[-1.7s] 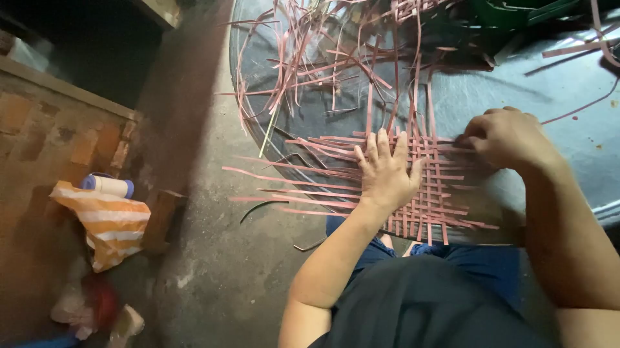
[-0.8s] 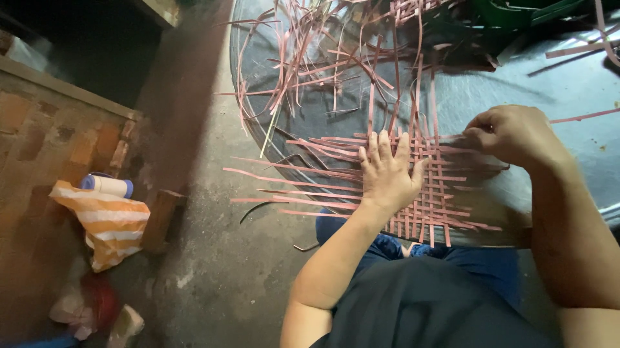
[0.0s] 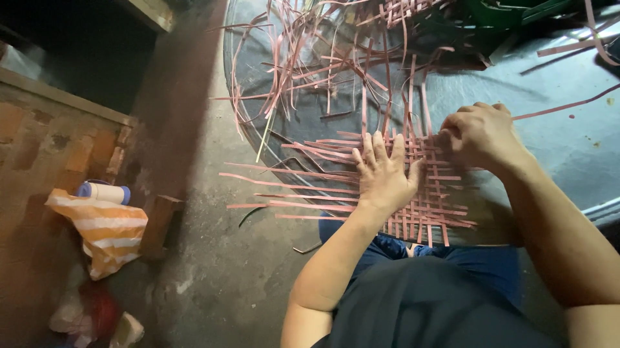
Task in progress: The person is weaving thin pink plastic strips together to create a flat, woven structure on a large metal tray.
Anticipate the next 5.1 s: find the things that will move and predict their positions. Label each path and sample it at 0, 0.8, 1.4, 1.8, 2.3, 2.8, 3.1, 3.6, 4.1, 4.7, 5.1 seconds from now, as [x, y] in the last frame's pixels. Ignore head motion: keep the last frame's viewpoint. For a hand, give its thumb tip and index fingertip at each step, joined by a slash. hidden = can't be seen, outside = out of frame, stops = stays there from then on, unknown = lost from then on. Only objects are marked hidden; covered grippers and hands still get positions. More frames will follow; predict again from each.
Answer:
long pink plastic strip: [511, 119] [502, 119] [482, 124] [465, 128] [442, 134] [437, 133] [436, 132] [422, 131] [413, 132] [409, 132] [405, 134]
right hand: [444, 133]/[445, 133] [449, 131]/[450, 131] [449, 132]/[458, 137] [462, 129]/[457, 134] [449, 138]/[444, 138] [441, 129]/[451, 139] [461, 126]/[462, 135] [440, 130]/[443, 133] [442, 129]/[453, 131] [457, 127]/[453, 132] [448, 132]/[437, 135]

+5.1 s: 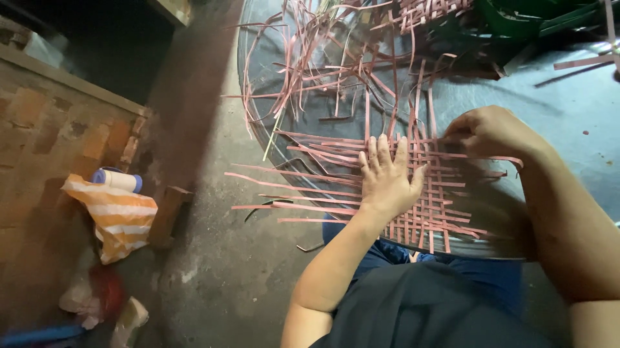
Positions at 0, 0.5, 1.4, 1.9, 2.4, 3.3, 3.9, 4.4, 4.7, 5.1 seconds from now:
woven pink strip mat: [406, 191] [406, 192] [406, 191] [405, 191] [405, 191] [401, 190] [394, 188] stops
long pink plastic strip: [412, 141] [408, 141] [398, 142] [392, 141] [389, 141] hidden hidden hidden hidden hidden
left hand: [423, 166]/[401, 137] [423, 167]/[402, 137] [424, 167]/[401, 137] [423, 167]/[399, 136] [423, 166]/[400, 136] [398, 163]/[395, 140] [387, 153]/[383, 137] [387, 150]/[383, 140] stops
right hand: [456, 142]/[445, 143] [465, 134]/[462, 140] [449, 141]/[445, 139] [448, 140]/[442, 139] [443, 140]/[445, 135] [407, 165]/[412, 141] [406, 167]/[413, 140] [396, 167]/[401, 141] [393, 162]/[402, 143] [393, 161]/[403, 144]

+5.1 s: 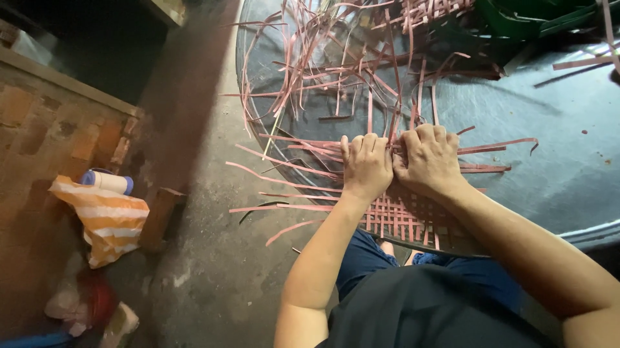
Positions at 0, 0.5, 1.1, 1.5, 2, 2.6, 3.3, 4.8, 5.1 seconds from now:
left hand: [389, 152]/[385, 144] [389, 151]/[384, 145] [374, 155]/[377, 145] [378, 156]/[380, 147] [376, 155]/[377, 151] [377, 154]/[376, 149] [378, 154]/[380, 151] [384, 155]/[385, 134] [387, 146]/[385, 139]
right hand: [396, 161]/[407, 144] [399, 160]/[408, 146] [397, 174]/[410, 148] [395, 176]/[402, 146] [391, 174]/[399, 148] [392, 176]/[400, 150] [400, 168]/[411, 146] [398, 167]/[401, 139] [397, 158]/[400, 141]

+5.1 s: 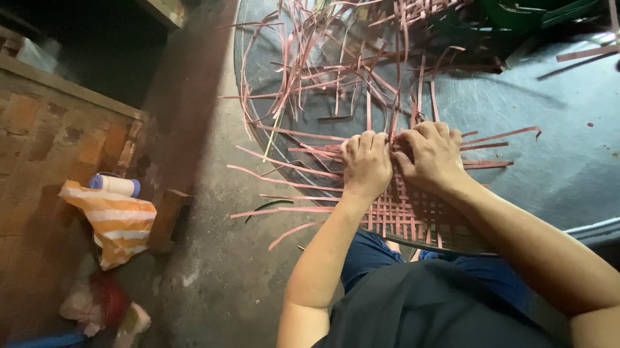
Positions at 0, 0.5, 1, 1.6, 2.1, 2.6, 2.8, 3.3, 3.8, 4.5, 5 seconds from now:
woven pink strip mat: [396, 189] [397, 189] [398, 187] [406, 186] [408, 187] [406, 187] [405, 187] [399, 184] [395, 183] [397, 197] [375, 194]
left hand: [386, 146]/[385, 139] [386, 148]/[383, 144] [384, 148]/[382, 144] [399, 155]/[396, 137] [402, 150]/[398, 142] [400, 154]/[400, 145] [401, 155]/[405, 148] [388, 151]/[398, 140] [416, 182]/[402, 138] [423, 233]/[403, 192] [358, 217]/[356, 191]
right hand: [398, 157]/[400, 140] [397, 158]/[403, 142] [414, 169]/[422, 138] [414, 166]/[415, 139] [410, 167]/[415, 141] [421, 147]/[422, 131] [423, 142]/[418, 127] [451, 124]/[450, 122] [426, 162]/[423, 125] [399, 164]/[392, 133] [417, 169]/[415, 173]

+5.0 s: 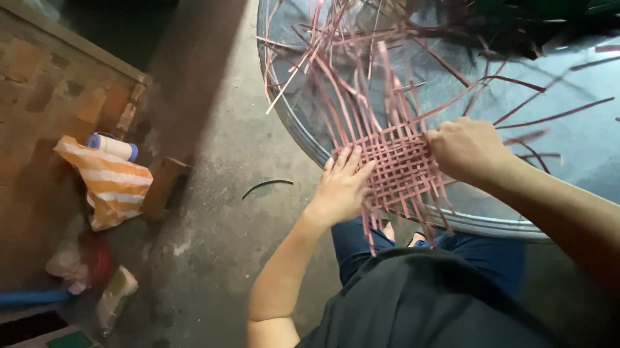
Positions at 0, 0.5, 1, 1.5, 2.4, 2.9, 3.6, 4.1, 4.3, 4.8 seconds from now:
woven pink strip mat: [393, 168] [408, 177] [415, 175] [408, 153] [410, 152] [411, 148] stops
left hand: [372, 190]/[373, 163] [378, 193]/[382, 163] [415, 187]/[408, 155] [402, 166]/[406, 137] [415, 147]/[414, 117] [419, 142]/[414, 113] [419, 143]/[419, 114] [418, 142]/[418, 113] [418, 142]/[418, 111] [418, 140]/[414, 110]
right hand: [441, 144]/[436, 150] [489, 156]/[477, 162] [465, 151]/[466, 130] [426, 138]/[426, 111] [422, 141]/[419, 113] [454, 112]/[453, 102] [480, 104]/[470, 107] [458, 101]/[466, 102] [470, 105]/[480, 106] [468, 106]/[458, 109]

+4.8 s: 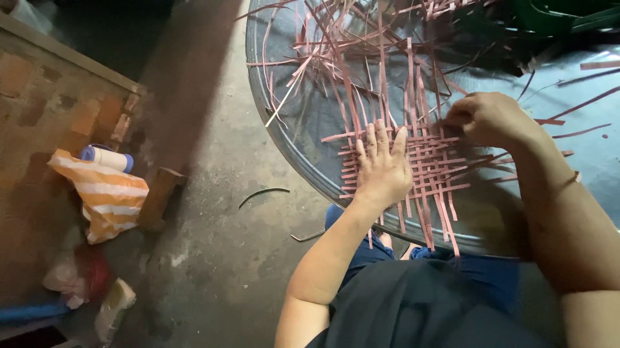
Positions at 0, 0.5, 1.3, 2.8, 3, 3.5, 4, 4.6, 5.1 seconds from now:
left hand: [406, 158]/[402, 128] [407, 158]/[404, 129] [408, 160]/[397, 129] [388, 149]/[377, 142] [388, 148]/[376, 145] [390, 147]/[376, 147] [390, 146]/[377, 146] [427, 161]/[407, 127] [421, 160]/[413, 130]
right hand: [456, 123]/[446, 125] [455, 120]/[447, 120] [410, 146]/[405, 127] [398, 143]/[404, 136] [400, 143]/[405, 135] [400, 144]/[408, 138] [403, 166]/[413, 131] [408, 171]/[410, 132] [411, 173]/[419, 126]

